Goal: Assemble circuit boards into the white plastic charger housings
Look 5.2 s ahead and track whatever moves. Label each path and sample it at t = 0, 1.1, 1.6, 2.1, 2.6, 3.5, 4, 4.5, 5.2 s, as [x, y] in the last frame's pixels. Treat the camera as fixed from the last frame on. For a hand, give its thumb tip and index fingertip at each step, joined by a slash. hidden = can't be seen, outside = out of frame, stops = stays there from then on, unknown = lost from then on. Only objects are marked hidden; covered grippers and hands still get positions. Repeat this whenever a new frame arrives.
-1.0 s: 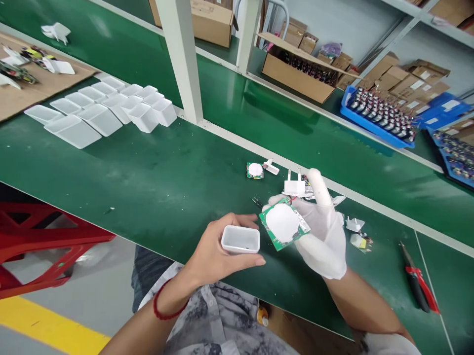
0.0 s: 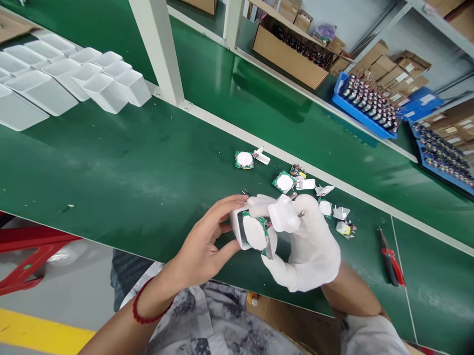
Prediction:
white plastic charger housing: [241, 229] [240, 226] [236, 219] [244, 223] [235, 227] [220, 239] [204, 231] [227, 229] [326, 140]
green circuit board with plug cap: [256, 233] [251, 229] [239, 218] [245, 219] [237, 224] [226, 231] [220, 219] hidden hidden
left hand: [242, 240]/[245, 208] [241, 238]/[244, 205] [241, 230]/[234, 198] [241, 235]/[241, 202] [233, 232]/[227, 207] [226, 239]/[218, 221] [220, 233]/[209, 209] [233, 246]/[221, 216] [208, 247]/[215, 236]
right hand: [267, 257]/[278, 220] [261, 244]/[259, 208] [245, 233]/[257, 174] [239, 232]/[230, 192] unknown

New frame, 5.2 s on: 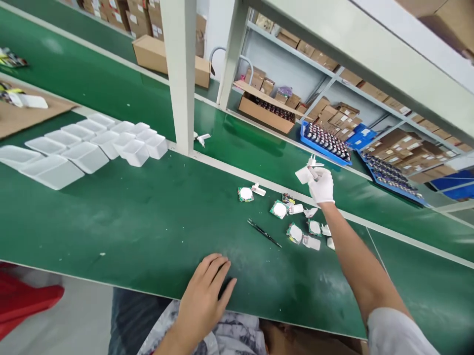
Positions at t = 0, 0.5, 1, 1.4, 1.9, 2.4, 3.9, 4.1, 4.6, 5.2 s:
white plastic charger housing: [304, 175] [314, 176] [324, 178] stops
white plastic charger housing: [135, 153] [135, 153] [129, 148] [170, 220] [191, 234] [226, 252] [242, 255] [240, 247] [224, 255] [234, 252]
green circuit board with plug cap: [196, 137] [196, 137] [196, 137] [222, 144] [230, 171] [252, 258] [254, 252] [245, 242] [220, 257] [225, 254]
left hand: [230, 277]/[234, 265] [226, 262]/[230, 248] [145, 154]/[140, 155] [177, 223]/[178, 226] [185, 246]/[184, 219] [235, 263]/[228, 236] [240, 262]/[246, 234] [244, 258]/[239, 232] [229, 268]/[223, 231] [223, 249]/[230, 236]

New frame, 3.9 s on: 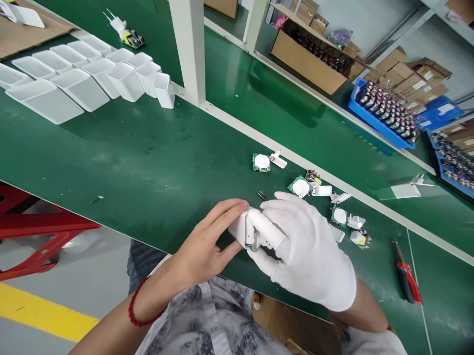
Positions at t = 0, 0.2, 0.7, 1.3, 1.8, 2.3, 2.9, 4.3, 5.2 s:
white plastic charger housing: [241, 229] [240, 219] [210, 229] [224, 227] [224, 219] [222, 218] [234, 220] [225, 208] [319, 129]
green circuit board with plug cap: [253, 235] [243, 218] [204, 230] [216, 225] [220, 214] [219, 213] [232, 215] [241, 203] hidden
left hand: [238, 236]/[250, 207] [244, 233]/[242, 203] [220, 242]/[222, 198] [220, 218]/[231, 204] [221, 206]/[229, 196] [218, 202]/[225, 195] [229, 210]/[235, 199] [217, 228]/[228, 225] [206, 211]/[214, 210]
right hand: [256, 238]/[248, 214] [245, 248]/[254, 190] [222, 238]/[212, 204] [223, 223]/[215, 217] [228, 217]/[219, 216] [233, 209]/[218, 210] [232, 213]/[218, 206] [242, 203]/[240, 186] [320, 125]/[331, 129]

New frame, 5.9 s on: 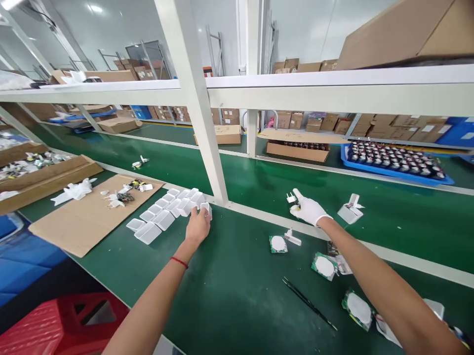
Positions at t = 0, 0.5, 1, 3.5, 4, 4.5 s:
white plastic charger housing: [206, 210] [243, 281] [260, 325] [263, 328] [260, 321] [258, 319]
green circuit board with plug cap: [295, 208] [284, 246] [273, 302] hidden [261, 322] [254, 315]
left hand: [214, 215]/[210, 209] [252, 298]/[243, 265] outside/[258, 302] [266, 333]/[261, 298] [270, 333]/[255, 291] [263, 334]/[254, 295]
right hand: [294, 209]/[295, 190] [280, 238]/[298, 196] [285, 309]/[299, 233] unknown

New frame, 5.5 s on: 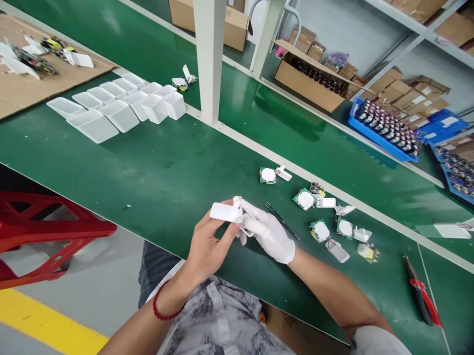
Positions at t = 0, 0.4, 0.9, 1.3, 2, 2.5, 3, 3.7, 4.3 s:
white plastic charger housing: [244, 223] [238, 225] [262, 224] [465, 222] [421, 175] [385, 168] [406, 173] stops
white plastic charger housing: [154, 108] [154, 108] [154, 108] [154, 108] [154, 108] [154, 108] [154, 108] [147, 104] [230, 200]
green circuit board with plug cap: [180, 84] [180, 84] [180, 84] [180, 84] [180, 84] [180, 84] [180, 84] [251, 48] [264, 177]
left hand: [236, 220]/[241, 214] [228, 214]/[235, 210] [241, 215]/[244, 211] [269, 245]/[270, 233] unknown
right hand: [242, 219]/[232, 199] [245, 221]/[230, 198] [236, 242]/[236, 196] [318, 196]/[318, 177] [349, 170]/[353, 167] [353, 170]/[356, 167] [334, 158]/[337, 147] [256, 127]/[260, 121] [270, 184]/[249, 184]

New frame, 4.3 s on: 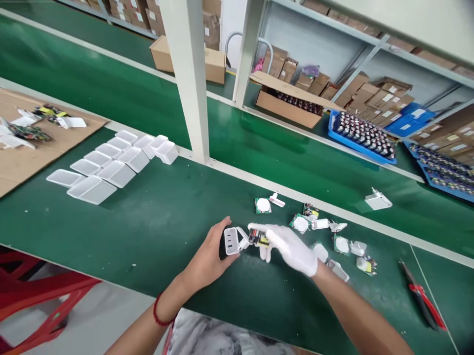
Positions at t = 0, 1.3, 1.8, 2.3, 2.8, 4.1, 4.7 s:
white plastic charger housing: [232, 241] [220, 238] [231, 247] [238, 252] [241, 252] [252, 264] [249, 254]
green circuit board with plug cap: [258, 238] [257, 259] [267, 229] [251, 257] [250, 258] [260, 262] [255, 252]
left hand: [235, 251]/[232, 222] [219, 264]/[213, 222] [237, 259]/[234, 233] [246, 259]/[245, 234] [249, 260]/[247, 235] [255, 270]/[254, 250] [252, 258]/[249, 235]
right hand: [265, 230]/[247, 225] [262, 270]/[252, 244] [275, 227]/[256, 223] [262, 261]/[251, 239] [261, 259]/[248, 246] [248, 269]/[247, 236] [246, 258]/[239, 236]

